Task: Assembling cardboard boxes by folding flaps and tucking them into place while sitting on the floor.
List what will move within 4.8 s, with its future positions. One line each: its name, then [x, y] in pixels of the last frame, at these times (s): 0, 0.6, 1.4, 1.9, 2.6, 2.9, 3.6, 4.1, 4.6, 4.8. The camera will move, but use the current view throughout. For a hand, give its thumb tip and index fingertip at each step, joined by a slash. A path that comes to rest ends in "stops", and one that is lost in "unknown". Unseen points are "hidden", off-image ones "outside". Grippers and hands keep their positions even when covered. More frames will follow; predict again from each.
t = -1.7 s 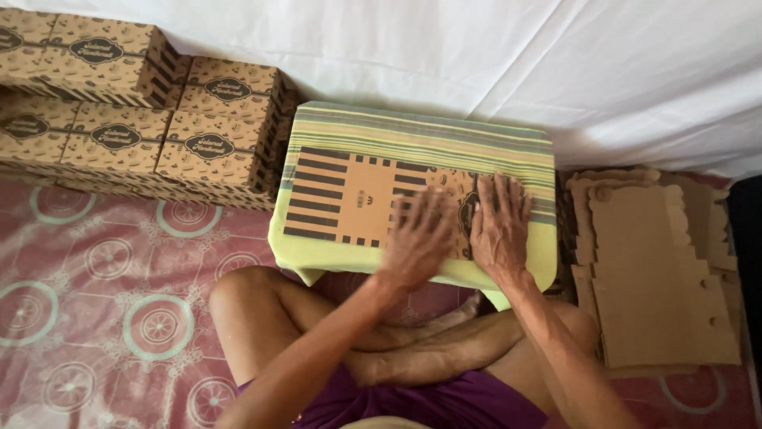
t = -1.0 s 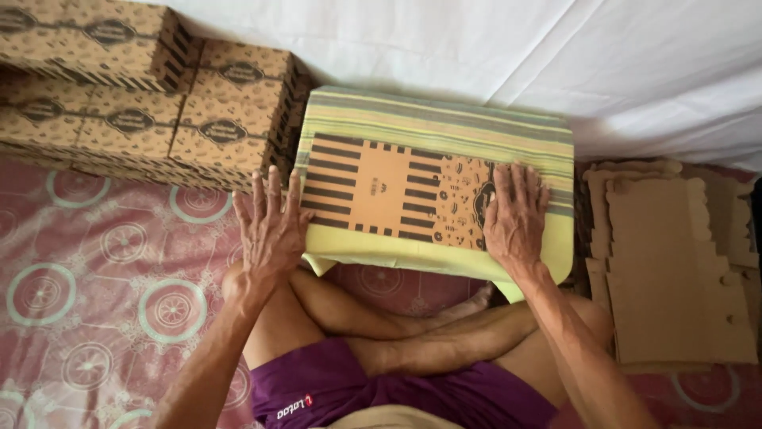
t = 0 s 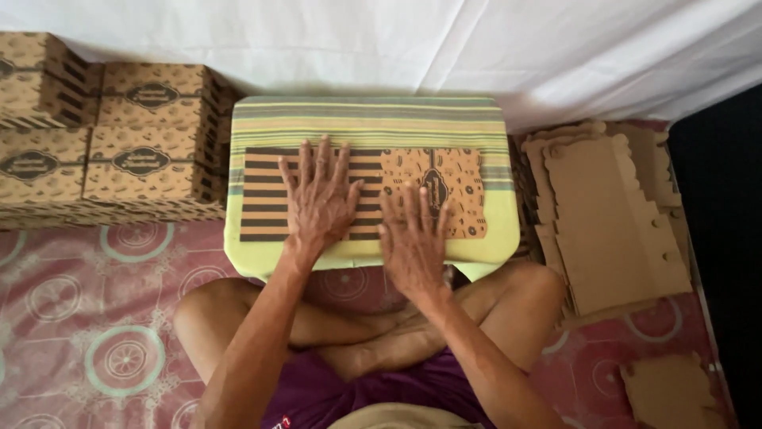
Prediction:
left hand: [361, 183]/[345, 148] [358, 181]/[344, 148] [354, 184]/[343, 149] [387, 180]/[387, 152] [274, 170]/[268, 140] [258, 171]/[244, 143] [263, 172]/[240, 141] [357, 184]/[344, 153] [316, 184]/[309, 153] [313, 166]/[310, 133]
right hand: [383, 226]/[387, 191] [478, 229]/[480, 201] [378, 194]/[384, 154] [397, 186]/[391, 151] [416, 184]/[410, 146] [435, 184]/[431, 148] [408, 190]/[417, 154] [368, 189]/[361, 156] [397, 184]/[408, 145] [398, 184]/[407, 150]

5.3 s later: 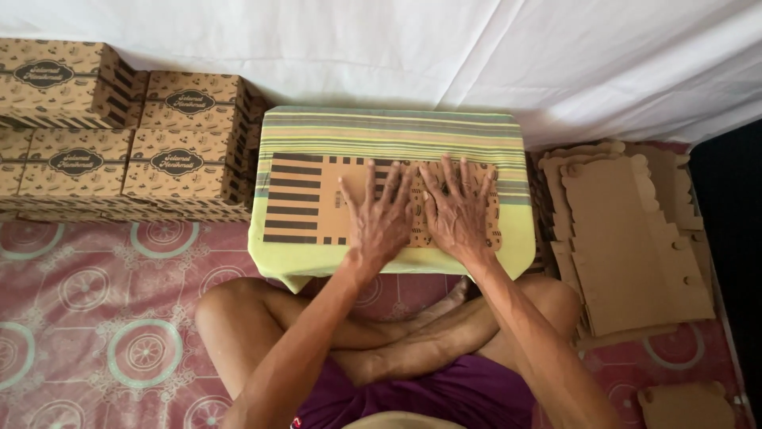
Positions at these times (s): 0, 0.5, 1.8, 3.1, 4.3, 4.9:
left hand: [410, 202]/[410, 171] [418, 270]/[406, 228] [409, 180]/[403, 143] [409, 181]/[402, 146] [419, 191]/[426, 160] [421, 192]/[426, 163]
right hand: [426, 193]/[422, 164] [421, 191]/[418, 159] [417, 188]/[417, 160] [456, 253]/[457, 221] [392, 269]/[390, 243] [485, 276]/[478, 250]

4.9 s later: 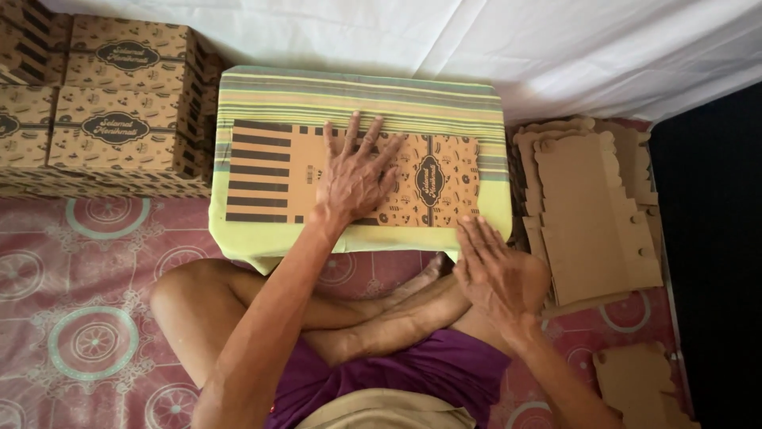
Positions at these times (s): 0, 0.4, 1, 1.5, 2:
left hand: [397, 168]/[403, 137] [399, 171]/[406, 136] [382, 167]/[377, 132] [303, 144]/[281, 106] [356, 164]/[348, 124]
right hand: [463, 254]/[456, 228] [438, 238]/[444, 205] [399, 180]/[406, 135] [387, 178]/[395, 136] [369, 176]/[371, 133]

